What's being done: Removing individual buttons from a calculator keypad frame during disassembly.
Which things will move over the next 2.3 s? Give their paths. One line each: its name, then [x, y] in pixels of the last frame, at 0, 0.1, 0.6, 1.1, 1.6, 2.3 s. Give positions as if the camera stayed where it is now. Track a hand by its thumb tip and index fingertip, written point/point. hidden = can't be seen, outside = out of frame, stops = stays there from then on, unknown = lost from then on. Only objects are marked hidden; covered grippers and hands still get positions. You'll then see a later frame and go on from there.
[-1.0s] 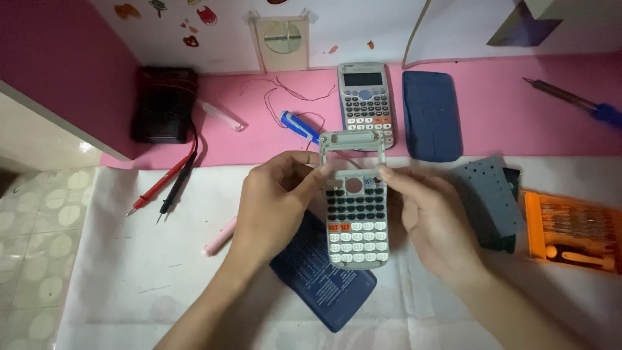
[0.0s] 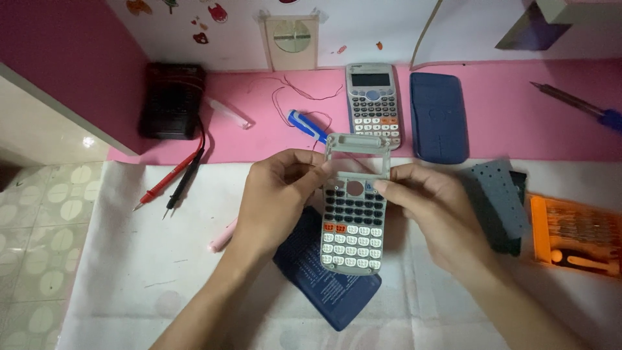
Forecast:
grey calculator keypad frame: [354, 205] [353, 205] [349, 196] [356, 191] [359, 187] [364, 183]
left hand: [330, 165]/[332, 167] [330, 165]/[332, 168] [320, 152]/[321, 162] [314, 152]/[320, 155] [269, 214]/[273, 208] [279, 223]/[280, 229]
right hand: [378, 186]/[372, 181] [377, 185]/[368, 182] [381, 182]/[373, 172] [388, 180]/[378, 167] [392, 179]/[384, 164] [397, 175]/[388, 168]

